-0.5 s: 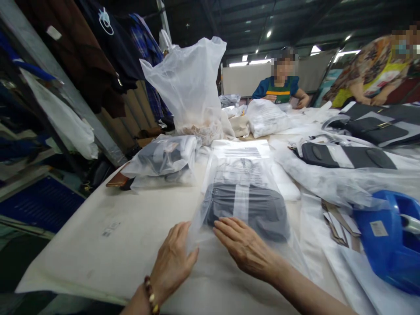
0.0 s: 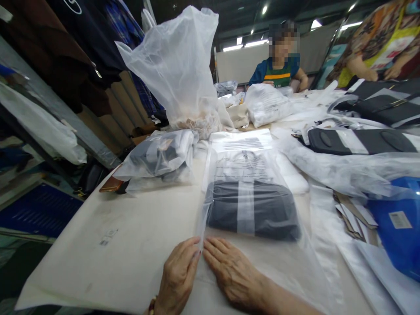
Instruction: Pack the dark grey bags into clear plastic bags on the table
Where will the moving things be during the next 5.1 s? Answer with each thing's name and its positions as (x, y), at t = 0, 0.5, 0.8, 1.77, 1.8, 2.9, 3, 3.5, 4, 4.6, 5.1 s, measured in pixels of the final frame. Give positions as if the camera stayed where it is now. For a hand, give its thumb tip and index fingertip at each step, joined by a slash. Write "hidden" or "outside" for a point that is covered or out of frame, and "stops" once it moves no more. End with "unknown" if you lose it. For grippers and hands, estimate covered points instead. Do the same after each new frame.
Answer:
clear plastic bag with dark grey handbag: (249, 210) (250, 212) (249, 212) (244, 209) (244, 209) (246, 199) (245, 199) (247, 199) stops
left hand: (194, 254)/(201, 250) (205, 253)/(211, 261) (213, 276)/(212, 281) (191, 247)/(213, 242) (192, 247)/(213, 242) (204, 235)/(208, 235) (204, 225)/(206, 229) (209, 213)/(207, 221) (209, 210)/(204, 223) (211, 210)/(233, 213) (248, 206)/(243, 203)
right hand: (212, 277)/(199, 253) (208, 302)/(190, 286) outside (323, 272)/(290, 257) (324, 275)/(292, 260) (302, 252)/(288, 251) (300, 242)/(291, 249) (296, 219)/(292, 227) (297, 217)/(293, 222) (294, 214)/(295, 226) (297, 210)/(299, 225)

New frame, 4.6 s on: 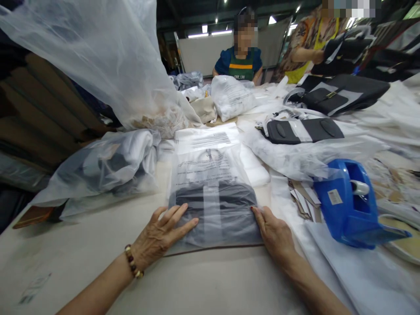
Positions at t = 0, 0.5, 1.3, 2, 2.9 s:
piece of clear tape: hidden hidden hidden (390, 242) (226, 202)
left hand: (171, 225)/(196, 222) (213, 210)/(208, 207) (216, 216)/(218, 194) unknown
right hand: (255, 210)/(258, 219) (259, 204)/(261, 217) (406, 214)/(389, 227) (397, 258)/(384, 265) (235, 207)/(237, 210)

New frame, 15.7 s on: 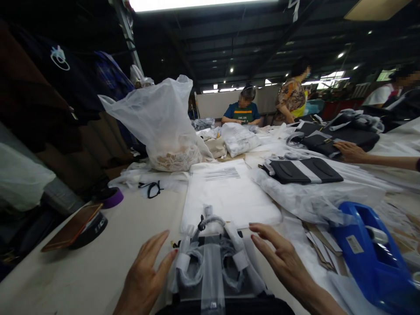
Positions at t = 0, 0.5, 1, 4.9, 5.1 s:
dark grey handbag with wrapped handles: (213, 276) (213, 260) (214, 255) (241, 256) (222, 285)
small thin clear plastic wrap: hidden hidden hidden (338, 217) (285, 220)
left hand: (175, 252)/(171, 236) (201, 228)/(208, 221) (209, 225)/(219, 215) (243, 241)/(247, 224) (253, 243)/(253, 203)
right hand: (252, 238)/(248, 230) (221, 221)/(221, 229) (225, 217)/(225, 228) (352, 194)/(351, 199) (308, 223)/(309, 224)

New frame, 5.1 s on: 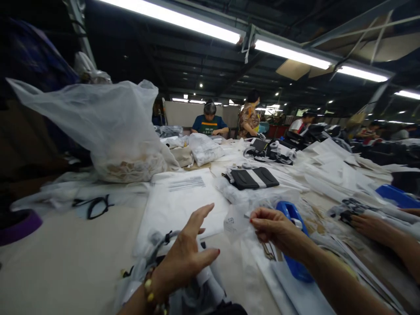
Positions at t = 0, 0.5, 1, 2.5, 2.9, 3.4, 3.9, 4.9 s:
dark grey handbag with wrapped handles: (190, 287) (190, 287) (190, 287) (160, 306) (163, 290) (168, 289) (167, 293) (168, 300)
small thin clear plastic wrap: (238, 223) (194, 265) (184, 271) (145, 288) (151, 284) (153, 284) (150, 286) (165, 305)
left hand: (210, 250)/(212, 210) (193, 285)/(184, 287) (121, 300)/outside (144, 237)/(143, 245) (172, 225)/(177, 220) (174, 207)/(174, 215) (171, 220)/(166, 214) (165, 290)/(177, 289)
right hand: (252, 222)/(254, 224) (206, 258)/(198, 242) (217, 260)/(222, 255) (159, 308)/(152, 283) (159, 309)/(156, 280) (158, 311)/(157, 281) (159, 309)/(157, 279) (170, 298)/(153, 289)

